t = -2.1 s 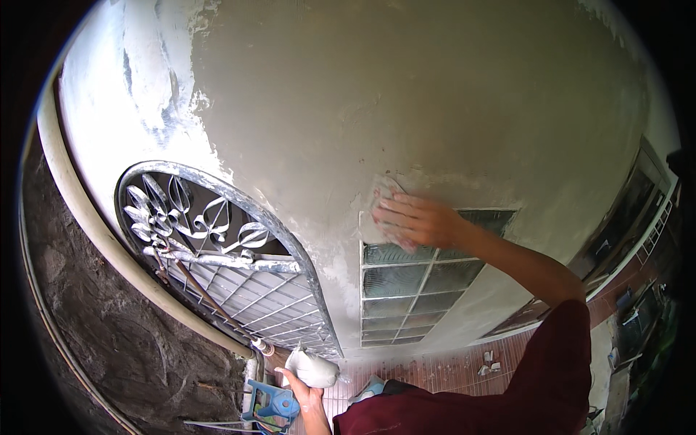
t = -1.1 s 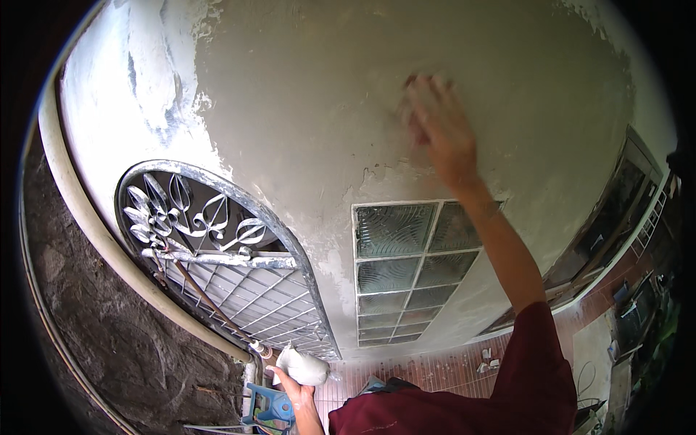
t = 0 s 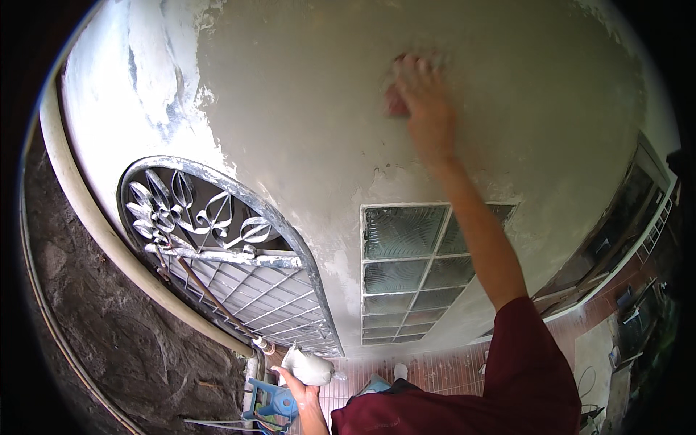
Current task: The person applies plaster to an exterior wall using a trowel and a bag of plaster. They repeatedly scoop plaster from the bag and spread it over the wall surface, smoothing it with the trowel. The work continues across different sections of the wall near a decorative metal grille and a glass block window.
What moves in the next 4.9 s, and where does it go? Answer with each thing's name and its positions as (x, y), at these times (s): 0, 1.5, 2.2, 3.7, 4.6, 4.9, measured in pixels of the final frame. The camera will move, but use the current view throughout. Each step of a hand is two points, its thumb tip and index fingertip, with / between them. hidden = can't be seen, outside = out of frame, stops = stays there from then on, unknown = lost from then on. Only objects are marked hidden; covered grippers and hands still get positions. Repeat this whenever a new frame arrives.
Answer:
red plastic plaster scraper: (408, 85) (469, 34) (408, 131) (387, 235) (458, 82) (409, 107)
white bag of plaster: (308, 368) (304, 384) (302, 383) (290, 381) (296, 389) (295, 390)
left hand: (273, 366)/(291, 352) (272, 389)/(286, 368) (268, 387)/(281, 368) (253, 380)/(272, 365) (258, 392)/(273, 375) (257, 396)/(274, 378)
right hand: (417, 105)/(396, 72) (466, 64)/(458, 27) (409, 158)/(399, 135) (388, 245)/(389, 226) (447, 101)/(456, 71) (414, 127)/(399, 98)

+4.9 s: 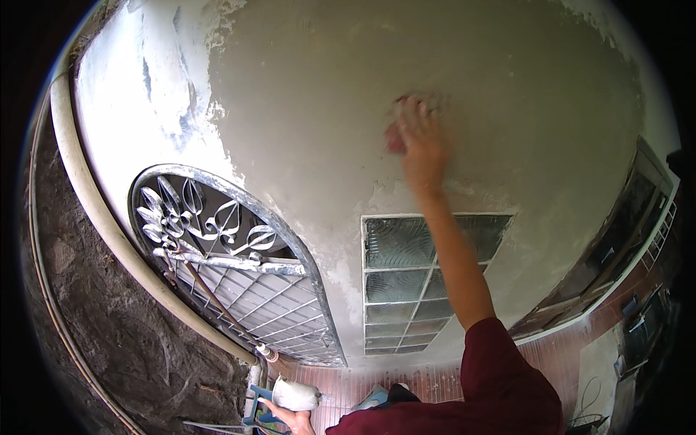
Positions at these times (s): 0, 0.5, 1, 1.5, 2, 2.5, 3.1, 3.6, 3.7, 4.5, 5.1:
red plastic plaster scraper: (407, 122) (429, 74) (353, 127) (372, 153) (376, 153) (343, 251) (392, 169) (359, 211) (358, 133) (378, 44) (336, 81)
white bag of plaster: (296, 395) (296, 397) (301, 396) (304, 399) (301, 402) (297, 412) (301, 405) (294, 417) (295, 419) (286, 425) (307, 406)
left hand: (258, 399)/(275, 382) (259, 400)/(274, 385) (264, 400)/(282, 385) (265, 403)/(282, 387) (265, 409)/(281, 392) (264, 410)/(279, 393) (265, 411)/(281, 393) (260, 424)/(276, 405) (259, 426)/(276, 408) (252, 432)/(265, 423) (286, 424)/(288, 403)
right hand: (412, 141)/(397, 114) (432, 101)/(423, 61) (355, 146)/(341, 128) (388, 173)/(365, 151) (381, 167)/(366, 144) (359, 257)/(335, 240) (393, 184)/(385, 159) (364, 237)/(344, 203) (372, 165)/(356, 143) (401, 58)/(386, 47) (338, 99)/(320, 74)

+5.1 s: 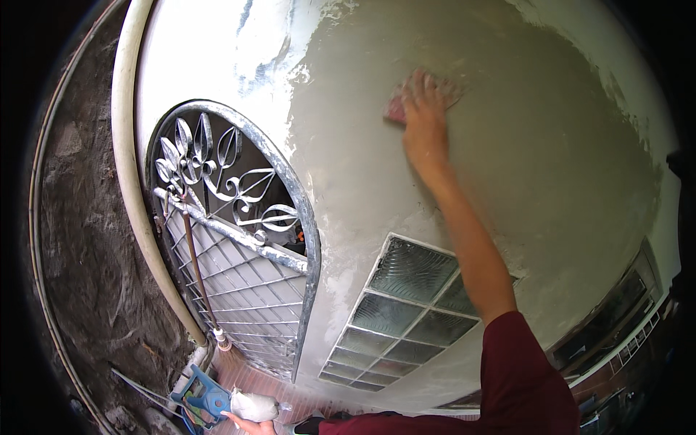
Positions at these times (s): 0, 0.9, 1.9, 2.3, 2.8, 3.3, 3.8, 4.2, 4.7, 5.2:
red plastic plaster scraper: (415, 101) (391, 68) (369, 43) (362, 192) (360, 279) (344, 299) (282, 339) (286, 347) (292, 348) (294, 351)
white bag of plaster: (253, 406) (260, 384) (257, 388) (274, 382) (278, 371) (274, 384) stops
left hand: (224, 417)/(233, 396) (224, 389)/(241, 371) (221, 388)/(237, 374) (238, 381)/(256, 366) (241, 361)/(262, 352) (241, 367)/(263, 362) (284, 367)/(268, 348) (285, 370)/(264, 349) (291, 371)/(268, 349) (295, 373)/(271, 351)
right hand: (410, 117)/(404, 89) (401, 82)/(380, 54) (372, 52)/(359, 30) (367, 214)/(349, 201) (374, 301)/(359, 292) (357, 311)/(349, 302) (302, 367)/(285, 358) (333, 333)/(307, 309) (343, 328)/(316, 307) (343, 337)/(317, 318)

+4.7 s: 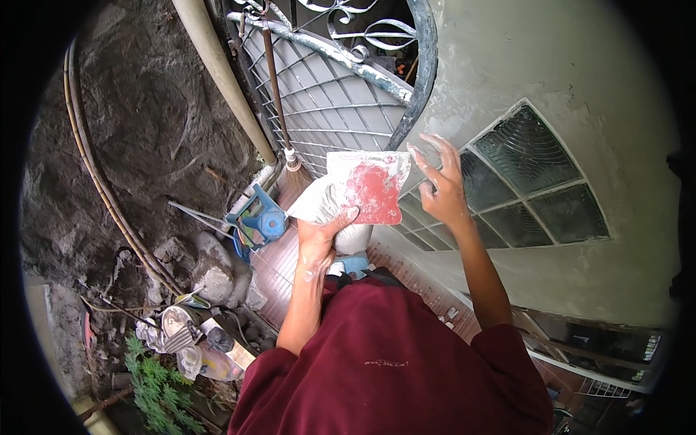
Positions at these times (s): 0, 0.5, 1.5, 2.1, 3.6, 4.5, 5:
red plastic plaster scraper: (368, 188) (368, 192) (374, 217) (377, 207) (393, 215) (418, 188) (378, 187)
white bag of plaster: (340, 223) (339, 224) (336, 226) (338, 222) (356, 223) (362, 221) (364, 234)
left hand: (358, 215)/(339, 183) (361, 218)/(342, 186) (363, 230)/(349, 197) (364, 225)/(353, 194) (376, 227)/(369, 198) (368, 208)/(362, 190) (374, 221)/(361, 198)
right hand: (431, 181)/(411, 148) (428, 191)/(408, 161) (392, 198)/(356, 179) (405, 233)/(371, 211) (402, 202)/(386, 179) (435, 209)/(452, 184) (384, 215)/(412, 194)

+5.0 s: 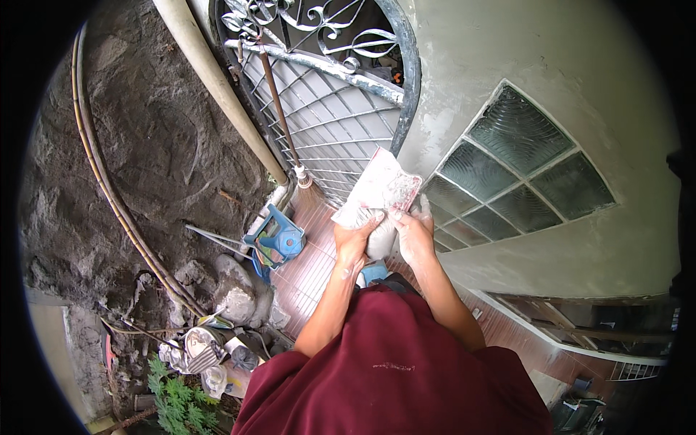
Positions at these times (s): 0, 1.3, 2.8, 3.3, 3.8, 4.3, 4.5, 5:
red plastic plaster scraper: (384, 187) (392, 197) (396, 196) (398, 195) (399, 194) (401, 198) (399, 203) (396, 201)
right hand: (393, 212)/(418, 191) (413, 204)/(409, 183) (416, 224)/(397, 209) (428, 195)/(411, 180) (411, 214)/(396, 202) (420, 203)/(404, 181) (403, 212)/(386, 179) (412, 213)/(395, 175)

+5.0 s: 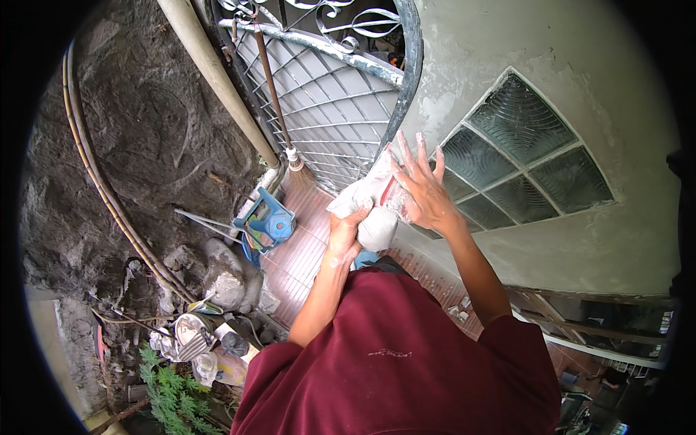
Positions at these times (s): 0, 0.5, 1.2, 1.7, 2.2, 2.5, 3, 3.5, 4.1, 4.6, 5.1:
red plastic plaster scraper: (391, 185) (393, 183) (383, 176) (420, 197) (409, 216) (410, 216) (413, 211) (413, 219) (458, 201) (454, 190) (497, 171)
white bag of plaster: (371, 222) (368, 221) (368, 219) (358, 216) (353, 221) (352, 225) (353, 226) (371, 194) (370, 184) (339, 207) (331, 209)
left hand: (371, 203)/(366, 185) (369, 202)/(363, 185) (364, 198)/(362, 182) (355, 208)/(357, 192) (358, 215)/(359, 195) (362, 215)/(363, 199) (365, 222)/(369, 209) (384, 193)/(386, 179) (346, 160)/(360, 154) (305, 192)/(326, 183) (306, 202)/(326, 186)
right hand: (407, 198)/(391, 158) (416, 188)/(407, 159) (408, 192)/(427, 162) (444, 193)/(431, 183) (427, 201)/(419, 194) (429, 204)/(419, 198) (430, 203)/(423, 195) (434, 206)/(427, 199) (478, 204)/(465, 196) (473, 197)/(461, 187) (507, 186)/(503, 169)

